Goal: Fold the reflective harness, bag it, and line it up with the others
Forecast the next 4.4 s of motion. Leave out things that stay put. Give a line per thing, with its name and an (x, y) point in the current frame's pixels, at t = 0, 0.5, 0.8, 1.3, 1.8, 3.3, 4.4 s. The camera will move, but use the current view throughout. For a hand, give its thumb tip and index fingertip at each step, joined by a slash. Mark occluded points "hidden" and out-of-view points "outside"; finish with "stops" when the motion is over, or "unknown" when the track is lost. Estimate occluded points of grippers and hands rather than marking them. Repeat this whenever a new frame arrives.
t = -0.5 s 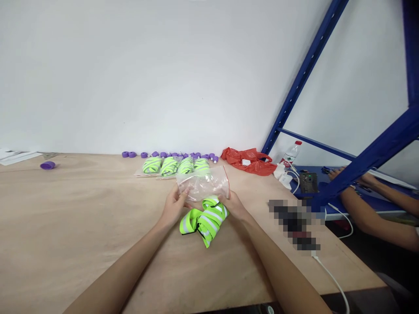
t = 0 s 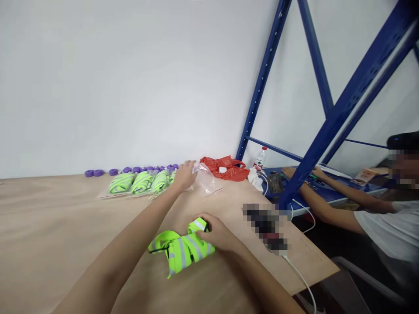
neon green reflective harness: (185, 248) (199, 244) (193, 245) (168, 261) (166, 267) (174, 249) (171, 248)
left hand: (203, 174)/(200, 163) (208, 198)/(211, 188) (191, 251)/(198, 224) (164, 220)/(171, 215) (166, 228)/(173, 216) (168, 232)/(172, 215) (160, 225)/(161, 203)
right hand: (200, 233)/(193, 222) (206, 264)/(201, 237) (210, 242)/(205, 229) (211, 235)/(201, 232) (193, 229)/(187, 229) (200, 234)/(195, 229) (189, 215)/(188, 209)

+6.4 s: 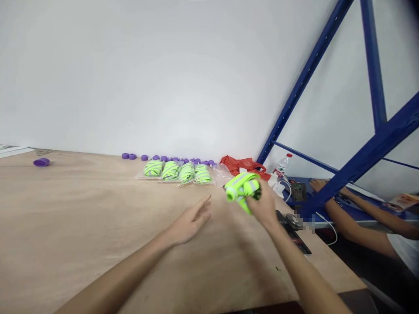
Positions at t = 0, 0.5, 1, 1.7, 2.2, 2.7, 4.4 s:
neon green reflective harness: (242, 188) (257, 182) stops
bagged neon green reflective harness: (186, 173) (186, 173) (192, 168) (204, 157) (208, 220) (209, 221) (207, 199)
left hand: (209, 213)/(212, 195) (189, 175)/(190, 175) unknown
right hand: (247, 193)/(248, 179) (240, 199)/(239, 188) (213, 198)/(208, 194) (224, 188)/(222, 190) (219, 192)/(213, 203) (221, 200)/(220, 206) (214, 203)/(211, 196)

